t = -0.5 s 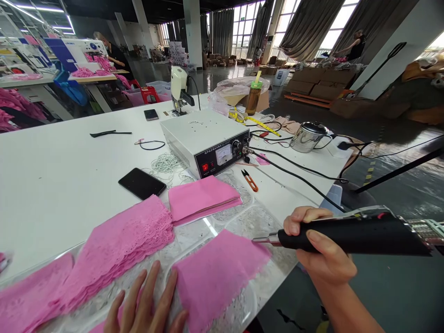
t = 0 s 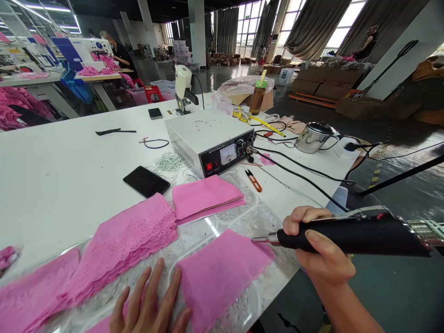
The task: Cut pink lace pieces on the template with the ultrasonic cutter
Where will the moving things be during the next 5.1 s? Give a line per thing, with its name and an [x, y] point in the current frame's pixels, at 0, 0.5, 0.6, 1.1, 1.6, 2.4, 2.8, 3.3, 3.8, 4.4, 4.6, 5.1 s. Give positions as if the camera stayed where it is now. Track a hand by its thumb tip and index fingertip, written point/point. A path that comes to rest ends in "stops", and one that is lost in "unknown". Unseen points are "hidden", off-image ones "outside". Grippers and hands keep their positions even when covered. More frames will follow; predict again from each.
black ultrasonic cutter handpiece: [349, 235] [340, 232] [334, 230] [319, 224] [298, 223] [272, 231] [263, 234] [262, 234] [252, 252] [246, 254] [248, 257] [254, 269]
right hand: [311, 230]/[307, 223] [302, 227]/[300, 222] [297, 227]/[295, 219] [283, 222]/[283, 220] [262, 224]/[262, 218] [240, 237]/[239, 229] [229, 242]/[228, 235] [226, 242]/[227, 238] [214, 264]/[215, 255] [202, 273]/[202, 268] [210, 275]/[210, 266] [214, 287]/[213, 281]

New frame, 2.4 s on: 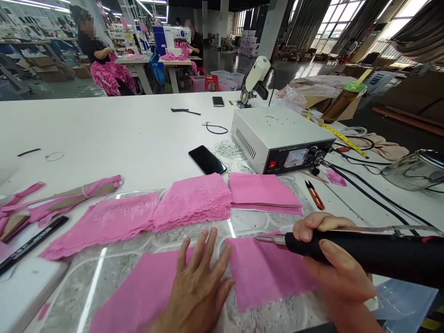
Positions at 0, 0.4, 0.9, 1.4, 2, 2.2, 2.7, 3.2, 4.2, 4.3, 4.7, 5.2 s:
black ultrasonic cutter handpiece: [358, 251] [335, 251] [333, 249] [317, 272] [304, 277] [307, 283] [319, 304] [423, 296] outside stops
pink lace panel with lining: [272, 270] [272, 270] [272, 270] [272, 270] [272, 270] [272, 270] [272, 270] [276, 268] [227, 276] [201, 283] [179, 289] [165, 298]
pink lace panel with lining: [149, 289] [149, 289] [149, 289] [149, 289] [149, 289] [149, 289] [149, 289] [149, 289] [149, 289] [149, 289] [165, 309] [154, 317]
left hand: [234, 275]/[232, 249] [234, 275]/[231, 250] [234, 275]/[230, 250] [239, 302]/[235, 268] [239, 317]/[236, 276] [239, 328]/[237, 286] outside/[239, 294] [227, 277]/[237, 268] [201, 257]/[214, 252] [161, 276]/[175, 276] [105, 318]/[116, 328] outside
right hand: [321, 239]/[323, 232] [307, 239]/[308, 231] [305, 237]/[306, 234] [295, 251]/[295, 244] [279, 253]/[281, 249] [290, 258]/[289, 250] [296, 270]/[292, 265] [370, 256]/[374, 247] unknown

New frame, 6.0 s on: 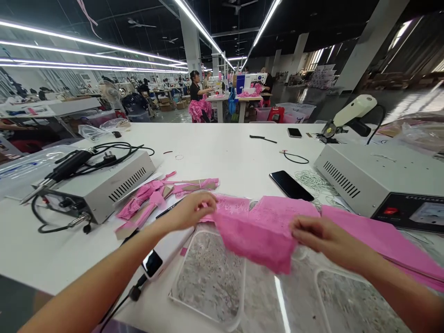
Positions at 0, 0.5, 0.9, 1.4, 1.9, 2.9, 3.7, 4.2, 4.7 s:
pink lace panel with lining: [253, 239] [216, 211] [210, 206] stops
pink lace panel with lining: [251, 246] [214, 215] hidden hidden hidden hidden hidden hidden hidden
sheer pink lace piece: hidden hidden [279, 212] [283, 211] [284, 229] [265, 280] stops
left hand: [213, 208]/[213, 213] [191, 209]/[188, 214] [238, 222]/[238, 221] [265, 215]/[262, 210] [243, 251]/[246, 258] [261, 225]/[260, 218] [261, 225]/[259, 218] [261, 221]/[259, 214] [264, 211]/[262, 203]
right hand: [288, 230]/[298, 246] [242, 218]/[241, 225] [288, 219]/[280, 217] [288, 225]/[284, 218] [316, 254]/[300, 254] [276, 222]/[267, 219] [269, 225]/[263, 223] [265, 222]/[262, 224] [265, 209]/[269, 220]

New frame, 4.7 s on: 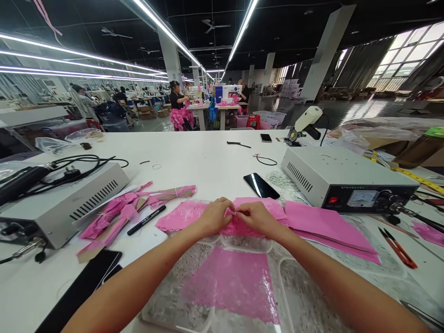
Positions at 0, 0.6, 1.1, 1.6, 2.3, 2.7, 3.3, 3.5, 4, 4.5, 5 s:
sheer pink lace piece: [253, 209] [248, 214] [261, 197] [335, 253] [344, 300] [348, 304] stops
plain pink fabric piece: hidden hidden hidden hidden hidden [319, 216] [314, 215] [315, 215] [316, 213] [332, 252] [333, 291]
left hand: [237, 213]/[236, 207] [234, 211]/[231, 205] [266, 207]/[255, 206] [289, 251]/[289, 254] [298, 251]/[300, 257] [301, 223]/[299, 215] [301, 220]/[299, 213] [302, 218]/[299, 211] [309, 212]/[305, 206] [299, 251]/[307, 265] [301, 301]/[302, 317]
right hand: [237, 212]/[240, 222] [244, 201]/[245, 209] [259, 189]/[261, 191] [374, 258]/[380, 273] [383, 286]/[371, 285] [332, 234]/[322, 230] [335, 229]/[326, 231] [335, 229]/[326, 231] [342, 229]/[332, 227] [359, 263]/[347, 263] outside/[383, 328]

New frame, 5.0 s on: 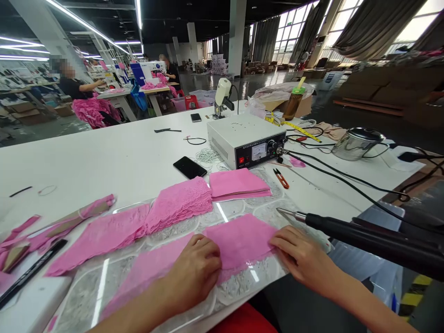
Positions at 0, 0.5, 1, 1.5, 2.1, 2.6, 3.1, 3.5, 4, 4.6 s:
plain pink fabric piece: hidden hidden hidden [235, 242] [164, 257] [169, 277] [164, 277] [167, 278] [163, 279] [161, 279]
left hand: [218, 264]/[219, 276] [218, 256]/[220, 275] [218, 258]/[219, 276] [215, 258]/[219, 270] [164, 232]/[183, 247] [161, 276]/[166, 262] [134, 288]/[146, 275] [130, 286]/[143, 274] [125, 289]/[136, 275] [125, 286]/[136, 272]
right hand: [278, 243]/[269, 245] [288, 241]/[281, 243] [252, 259]/[243, 260] [264, 241]/[258, 245] [170, 256]/[164, 272] [206, 259]/[200, 265] [208, 264]/[203, 270] [206, 239]/[206, 246] [201, 245]/[197, 253] [209, 279]/[210, 291]

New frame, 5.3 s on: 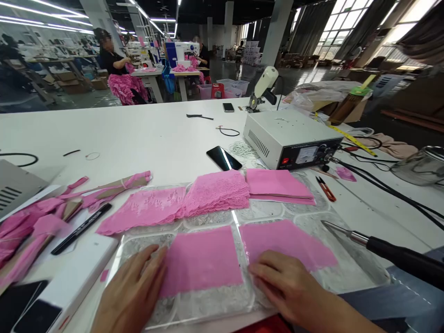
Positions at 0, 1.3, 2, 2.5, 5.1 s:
black ultrasonic cutter handpiece: [406, 260] [406, 260] [406, 260] outside [385, 308]
left hand: [163, 268]/[170, 251] [248, 285]/[258, 267] [264, 273]/[275, 265] [297, 267]/[314, 253] [262, 282]/[265, 267]
right hand: [264, 273]/[250, 274] [342, 263]/[333, 253] [349, 260]/[340, 258] [427, 257]/outside [383, 308]/[358, 287]

